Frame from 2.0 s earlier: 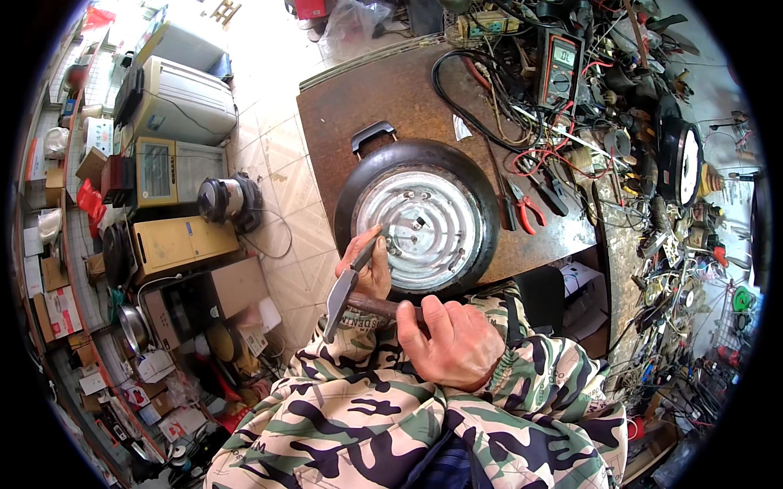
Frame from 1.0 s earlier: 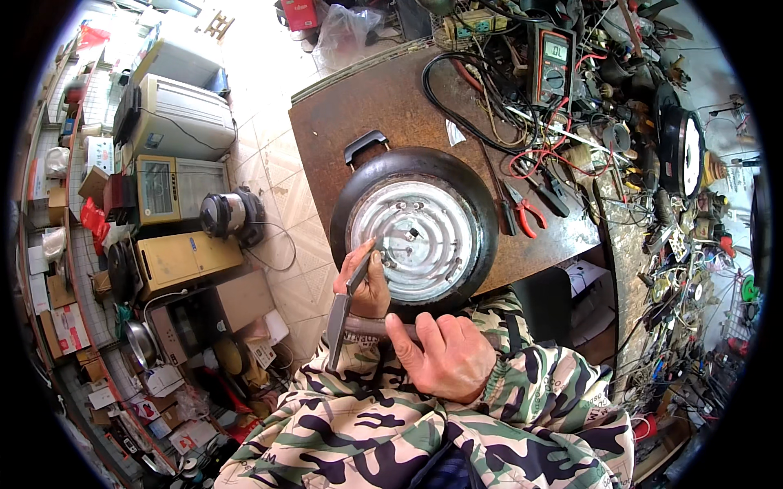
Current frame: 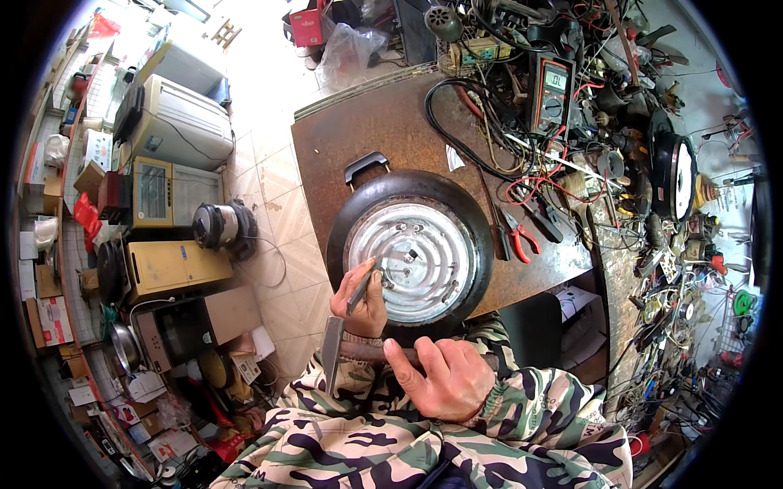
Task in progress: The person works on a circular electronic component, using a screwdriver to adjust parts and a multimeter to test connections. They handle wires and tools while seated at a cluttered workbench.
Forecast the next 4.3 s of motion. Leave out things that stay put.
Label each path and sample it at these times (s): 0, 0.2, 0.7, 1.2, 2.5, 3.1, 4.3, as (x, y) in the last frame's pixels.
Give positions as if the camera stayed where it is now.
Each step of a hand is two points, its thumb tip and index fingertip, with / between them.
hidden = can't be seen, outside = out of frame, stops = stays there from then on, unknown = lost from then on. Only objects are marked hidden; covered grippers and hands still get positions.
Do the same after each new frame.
hammer with dark handle: (363, 348) (367, 348) (381, 364) (500, 313) (519, 286) (568, 237) (541, 253)
flat gray metal bar: (361, 287) (361, 288) (344, 275) (316, 275) (405, 309) (472, 318) (392, 332)
left hand: (375, 271)/(370, 260) (375, 272)/(371, 260) (355, 263)/(356, 251) (315, 268)/(328, 258) (409, 307)/(416, 290) (486, 318)/(483, 301) (397, 329)/(398, 318)
right hand: (419, 366)/(391, 339) (420, 366)/(391, 338) (425, 381)/(412, 346) (491, 345)/(498, 343) (518, 317)/(519, 320) (569, 265)/(573, 268) (550, 277)/(553, 276)

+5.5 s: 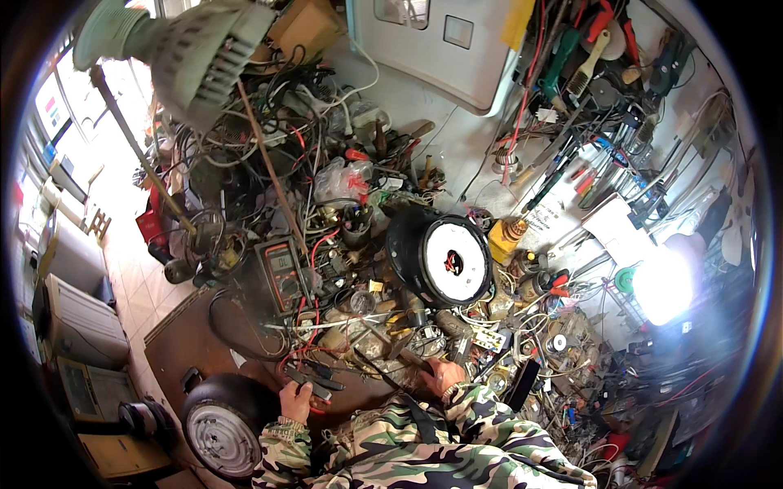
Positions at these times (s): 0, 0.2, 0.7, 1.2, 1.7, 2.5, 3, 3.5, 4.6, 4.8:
hammer with dark handle: (416, 368) (419, 363) (418, 364) (429, 357) stops
black cooker base with white plate: (445, 258) (445, 258) (445, 258) (445, 258) (445, 258) (440, 264) (441, 261) (441, 259) (418, 334) (427, 345)
left hand: (308, 383)/(310, 387) (306, 380)/(307, 385) (303, 381)/(303, 383) (303, 378)/(302, 381) (299, 377)/(297, 382) (357, 293)/(351, 291) (395, 253)/(393, 253) (385, 261)/(385, 256) (352, 359)/(357, 350) (360, 365)/(364, 357)
right hand: (422, 373)/(430, 364) (429, 375)/(434, 363) (430, 377)/(433, 365) (447, 343)/(452, 340) (484, 282)/(482, 290) (485, 275)/(481, 290) (482, 284)/(478, 294) (483, 281)/(482, 288) (467, 337)/(477, 326) (477, 352)/(483, 342)

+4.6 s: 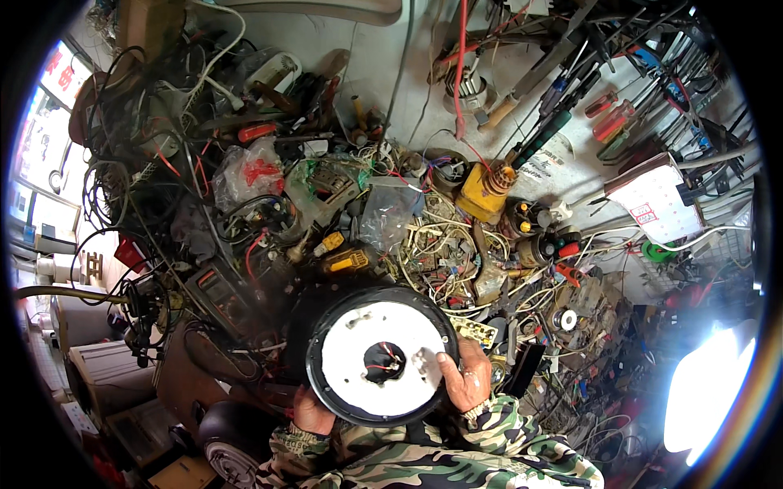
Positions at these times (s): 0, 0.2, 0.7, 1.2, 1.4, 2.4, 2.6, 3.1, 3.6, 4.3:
black cooker base with white plate: (377, 355) (393, 362) (391, 346) (401, 273) (415, 269) (420, 270) (384, 266) stops
small clear plastic bag: (391, 213) (391, 213) (391, 213) (391, 213) (391, 213) (391, 213) (391, 213) (391, 213) (401, 161) (376, 192)
left hand: (316, 383)/(321, 366) (328, 384)/(332, 372) (328, 365)/(335, 348) (344, 303)/(349, 291) (356, 294)/(355, 285) (354, 363)/(356, 354) (350, 387)/(355, 381) (339, 388)/(346, 384) stops
right hand: (437, 357)/(454, 332) (455, 368)/(466, 346) (458, 353)/(470, 334) (474, 273)/(475, 275) (485, 270)/(478, 270) (483, 269)/(489, 259) (408, 257)/(410, 243) (363, 198)/(367, 167) (378, 194)/(375, 165) (376, 164)/(378, 157)

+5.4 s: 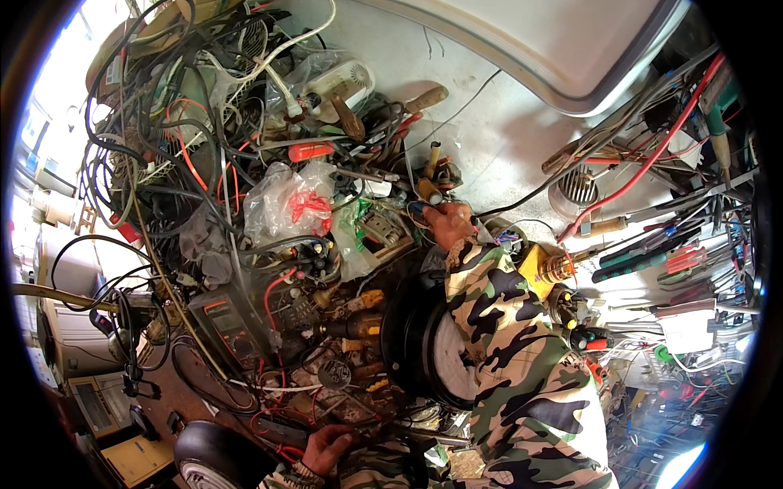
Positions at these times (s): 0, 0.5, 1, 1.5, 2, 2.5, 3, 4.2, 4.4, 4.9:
long blue plastic packet: (417, 208) (425, 210) (433, 210) (428, 207) (428, 208) (436, 204) (465, 222) outside (358, 485) outside
small tangle of beige wire: hidden hidden hidden hidden hidden hidden hidden outside (332, 463) (314, 461)
left hand: (348, 435)/(351, 431) (345, 435)/(349, 431) (344, 435)/(348, 430) (347, 434)/(350, 430) (344, 434)/(348, 431) (343, 434)/(347, 430) (347, 430)/(350, 424) (346, 485)/(309, 430) (352, 481)/(310, 437) (303, 449)/(306, 434)
right hand: (425, 208)/(428, 215) (434, 211)/(433, 215) (449, 211)/(446, 215) (441, 209)/(442, 205) (434, 209)/(436, 210) (459, 200)/(457, 210) (486, 229)/(492, 242) outside outside outside

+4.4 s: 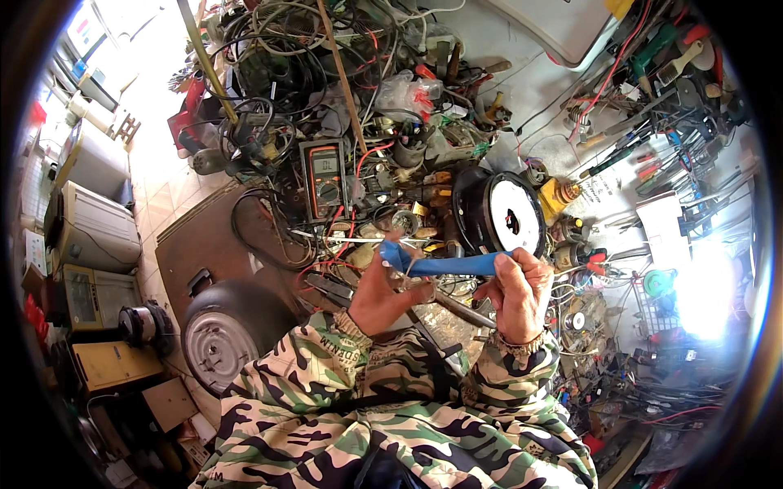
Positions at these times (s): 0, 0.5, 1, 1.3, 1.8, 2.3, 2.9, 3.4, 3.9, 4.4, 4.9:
long blue plastic packet: (443, 264) (420, 309) (410, 273) (391, 292) (363, 308) (356, 332) (364, 320) (322, 303) (281, 291) stops
small tangle of beige wire: (409, 267) (387, 271) (374, 225) hidden hidden hidden hidden hidden hidden hidden hidden
left hand: (420, 292)/(398, 234) (387, 247)/(390, 239) (360, 225)/(356, 209) (374, 315)/(373, 283) (364, 333)/(377, 331) (334, 339)/(376, 343) (350, 346)/(367, 342) (312, 299)/(331, 296) (280, 295)/(289, 281) (283, 299)/(288, 276) (270, 294)/(282, 277)
right hand: (503, 252)/(498, 276) (473, 263)/(480, 281) (464, 245)/(468, 264) (421, 267)/(423, 280) (372, 303)/(372, 288) (377, 288)/(366, 286) (386, 266)/(382, 277) (381, 266)/(378, 279) (327, 324)/(330, 333) (334, 308)/(333, 321) (329, 320)/(331, 325)

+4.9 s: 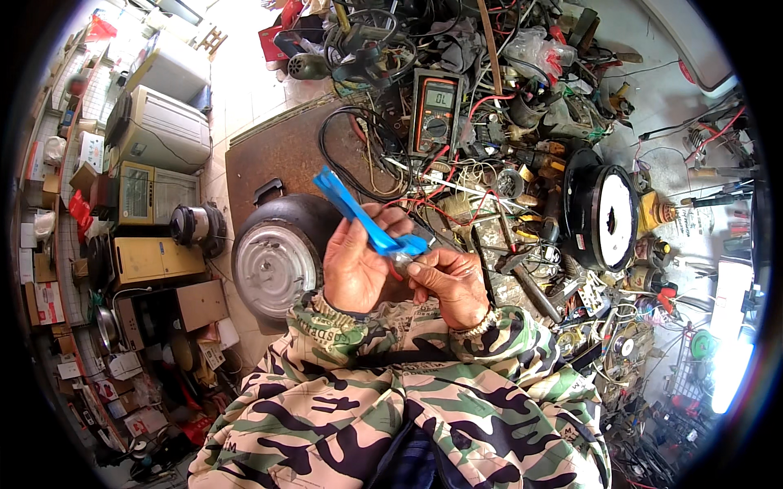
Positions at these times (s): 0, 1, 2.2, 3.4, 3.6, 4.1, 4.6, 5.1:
long blue plastic packet: (363, 220) (324, 216) (348, 225) (434, 207) (448, 205) (506, 236) (515, 236) (624, 125)
thin metal strip: hidden (393, 260) (403, 265) hidden hidden hidden hidden (482, 219)
left hand: (355, 223)/(375, 206) (310, 208)/(321, 191) (340, 220)/(356, 206) (430, 240)/(435, 237) (442, 236)/(447, 235) (475, 256)/(475, 265) (472, 239)/(471, 247) (470, 216)/(468, 221)
right hand: (412, 266)/(412, 273) (435, 266)/(417, 278) (417, 277)/(406, 275) (436, 267)/(449, 264) (445, 264)/(472, 258) (513, 226)/(506, 231) (538, 216)/(524, 218) (620, 136)/(624, 125)

